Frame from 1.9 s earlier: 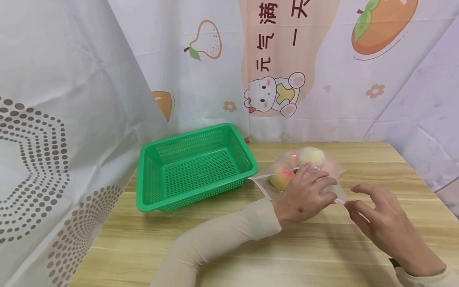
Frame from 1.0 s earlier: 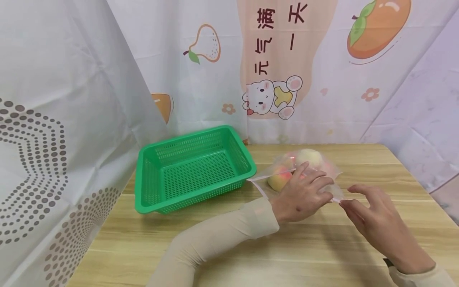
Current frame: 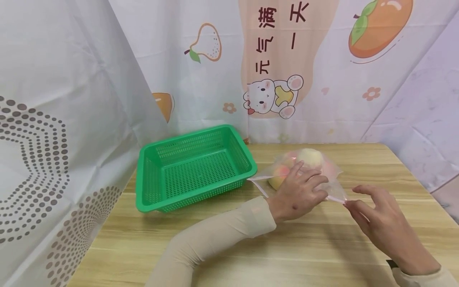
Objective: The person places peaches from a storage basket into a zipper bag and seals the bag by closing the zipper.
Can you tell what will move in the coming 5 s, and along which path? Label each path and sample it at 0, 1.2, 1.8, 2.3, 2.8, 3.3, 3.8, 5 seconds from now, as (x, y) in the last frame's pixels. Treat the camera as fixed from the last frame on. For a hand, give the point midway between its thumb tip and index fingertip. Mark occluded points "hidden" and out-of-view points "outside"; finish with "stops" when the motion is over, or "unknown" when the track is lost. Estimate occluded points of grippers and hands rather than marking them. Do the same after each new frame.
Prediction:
left hand: (325, 196) (317, 194) (315, 192) (311, 194) (307, 194) (304, 193) (303, 194) (296, 194)
right hand: (350, 212) (353, 213) (355, 213) (354, 213) (355, 212) (357, 211) stops

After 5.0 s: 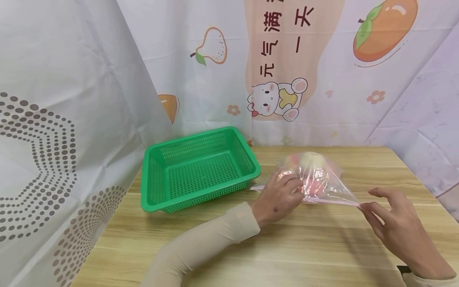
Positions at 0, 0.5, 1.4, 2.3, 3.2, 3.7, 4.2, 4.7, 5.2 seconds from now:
left hand: (301, 196) (299, 195) (295, 199) (288, 199) (282, 199) (277, 198) (271, 198) (267, 197) (264, 197)
right hand: (365, 214) (365, 214) (368, 216) (371, 214) (376, 212) stops

